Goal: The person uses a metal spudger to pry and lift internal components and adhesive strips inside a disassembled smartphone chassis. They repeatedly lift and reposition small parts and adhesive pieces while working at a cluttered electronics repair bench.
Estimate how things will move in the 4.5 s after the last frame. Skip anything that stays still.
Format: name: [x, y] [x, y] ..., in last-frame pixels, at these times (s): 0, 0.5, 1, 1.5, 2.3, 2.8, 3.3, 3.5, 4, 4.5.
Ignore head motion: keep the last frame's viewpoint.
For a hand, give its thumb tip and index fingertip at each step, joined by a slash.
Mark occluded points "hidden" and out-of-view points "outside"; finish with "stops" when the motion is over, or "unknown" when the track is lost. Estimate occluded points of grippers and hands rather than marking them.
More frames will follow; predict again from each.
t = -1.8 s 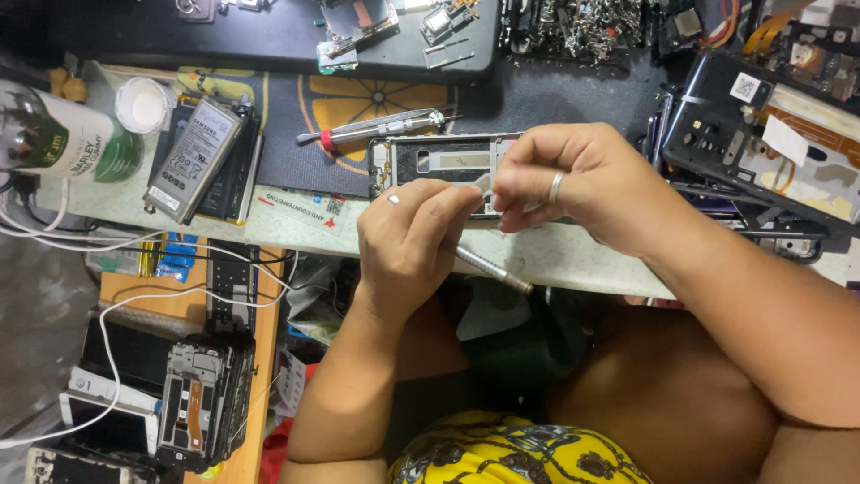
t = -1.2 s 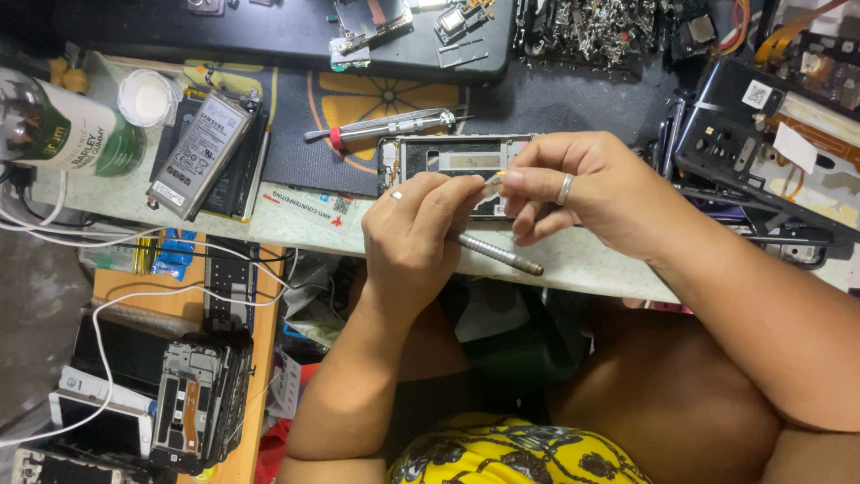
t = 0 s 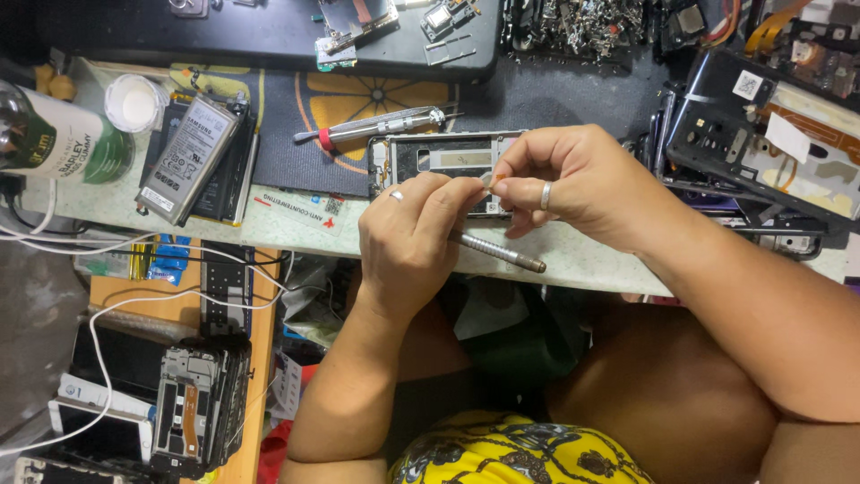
metal spudger with ribbed handle: [492, 249] [492, 248] [492, 249] [493, 249] [511, 253] [512, 252] [485, 277] [370, 319] [290, 274] [288, 264]
small phone component with flex tab: [488, 181] [490, 181] [490, 182] [491, 182] [544, 29] outside hidden hidden hidden hidden
left hand: [473, 190]/[473, 181] [473, 192]/[476, 181] [477, 192]/[476, 180] [475, 189]/[474, 180] [503, 200]/[497, 181] [498, 209]/[498, 190] [484, 209]/[469, 201] [393, 303]/[418, 219] [251, 289]/[328, 215] [241, 276]/[316, 209]
right hand: [501, 185]/[498, 190] [502, 185]/[498, 188] [502, 187]/[498, 189] [502, 185]/[495, 189] [559, 19]/[569, 6] outside outside [545, 142]/[560, 72] [552, 240]/[506, 153] [556, 231]/[511, 133]

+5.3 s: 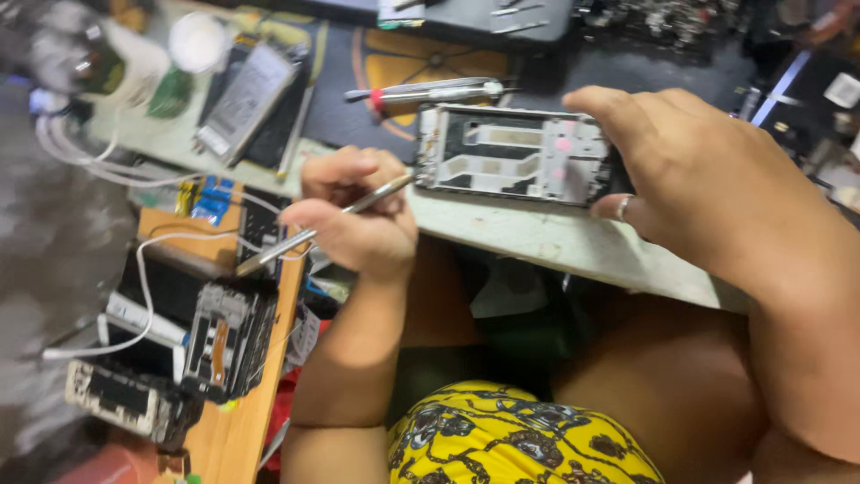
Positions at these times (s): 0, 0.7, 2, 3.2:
metal spudger with ribbed handle: [327, 223] [342, 225] [390, 171] [405, 289]
disassembled smartphone chassis: [511, 155] [511, 155] [563, 124] [538, 203]
left hand: [285, 221]/[357, 168] [319, 217]/[384, 171] [445, 129]/[405, 107] [480, 290]/[421, 253]
right hand: [599, 213]/[588, 100] [665, 166]/[679, 84] [670, 67]/[655, 59] [595, 111]/[588, 106]

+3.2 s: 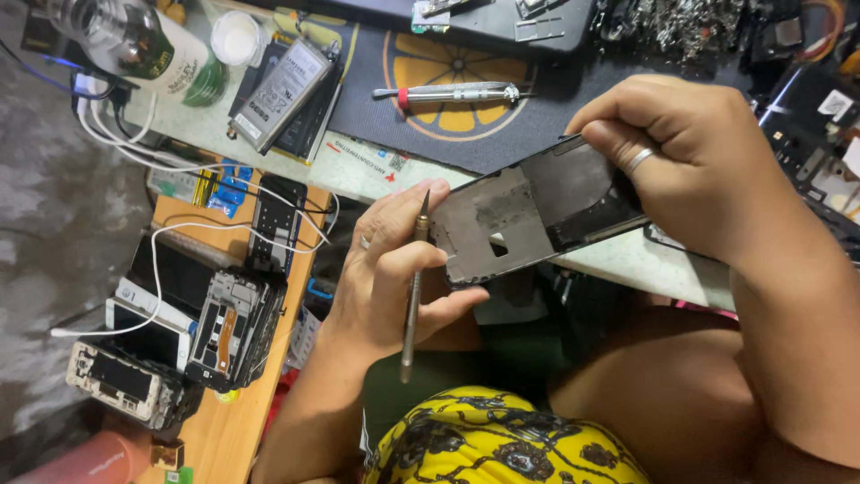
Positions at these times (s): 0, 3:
metal spudger with ribbed handle: [414, 285] outside
left hand: [482, 290]/[432, 250] outside
right hand: [589, 130]/[583, 126] [618, 102]/[601, 96]

